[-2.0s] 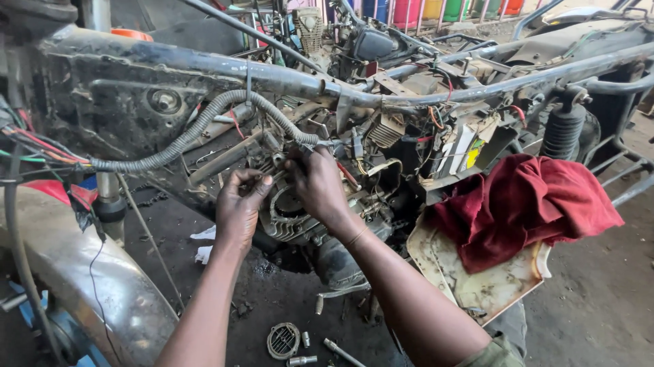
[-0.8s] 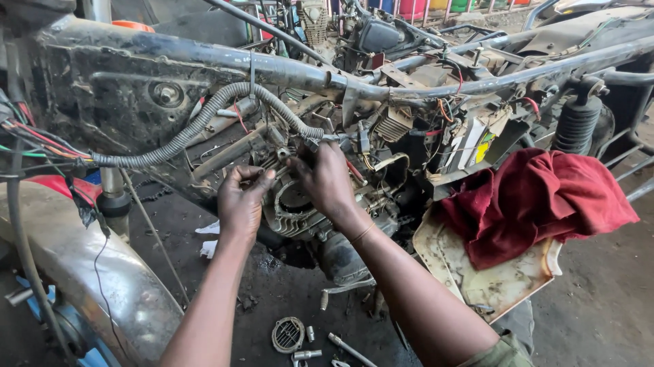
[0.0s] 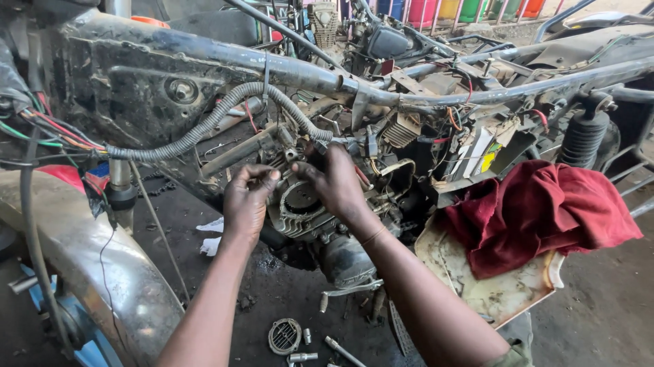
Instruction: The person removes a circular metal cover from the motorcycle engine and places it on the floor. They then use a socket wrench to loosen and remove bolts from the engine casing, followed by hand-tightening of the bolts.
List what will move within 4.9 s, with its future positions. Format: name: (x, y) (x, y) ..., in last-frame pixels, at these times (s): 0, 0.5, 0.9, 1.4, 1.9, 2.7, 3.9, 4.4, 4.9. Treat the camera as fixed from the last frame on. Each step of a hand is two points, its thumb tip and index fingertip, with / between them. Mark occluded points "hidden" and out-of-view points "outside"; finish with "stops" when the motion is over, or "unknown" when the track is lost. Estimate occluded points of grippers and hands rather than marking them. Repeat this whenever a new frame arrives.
right hand: (289, 168)/(300, 162) (289, 166)/(298, 161) (288, 166)/(303, 164) (295, 162)/(301, 160) (297, 158)/(297, 161) (301, 160)/(300, 161) (293, 155)/(298, 149) stops

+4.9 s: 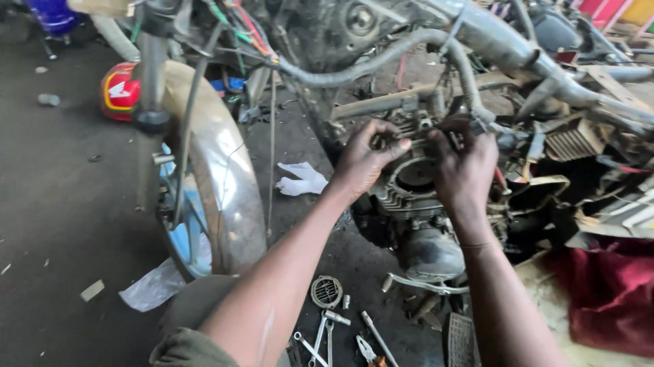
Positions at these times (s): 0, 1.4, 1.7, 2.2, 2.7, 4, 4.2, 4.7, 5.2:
left hand: (409, 144)/(397, 132) (414, 136)/(396, 131) (412, 131)/(398, 129) (406, 145)/(399, 136) (405, 136)/(398, 132) (410, 129)/(407, 118) (410, 125)/(404, 114) (407, 109)/(393, 104) (415, 139)/(409, 128)
right hand: (430, 132)/(436, 128) (438, 129)/(438, 127) (437, 129)/(437, 126) (436, 134)/(443, 131) (441, 135)/(442, 129) (435, 137)/(453, 140) (444, 132)/(442, 135) (441, 138)/(451, 134) (443, 124)/(445, 118)

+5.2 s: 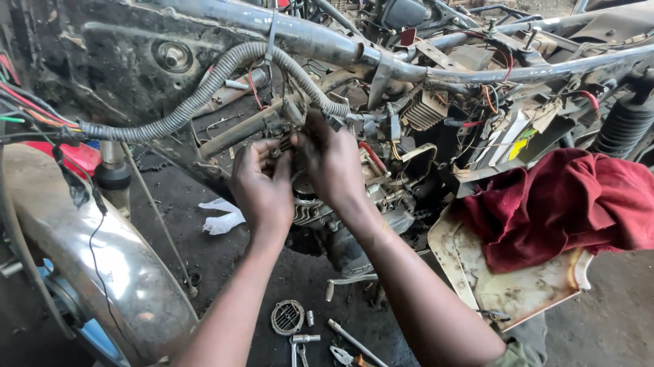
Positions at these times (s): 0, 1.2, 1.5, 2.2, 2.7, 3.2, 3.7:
long steel engine bolt: (280, 151) (233, 103) (248, 122) (252, 132) (241, 101) (250, 205) (301, 216)
small metal socket wrench: hidden hidden (280, 130) (318, 113) (270, 130) (264, 236) (282, 335)
left hand: (285, 153)/(274, 145) (221, 76)/(216, 73) (224, 72)/(208, 58) (230, 86)/(216, 87) (217, 51)/(207, 51) (229, 91)/(248, 120) (303, 222)/(283, 246)
right hand: (301, 133)/(302, 126) (225, 61)/(231, 47) (283, 154)/(285, 139) (306, 148)/(307, 142) (268, 144)/(272, 137) (245, 247)/(269, 256) (271, 348)/(280, 354)

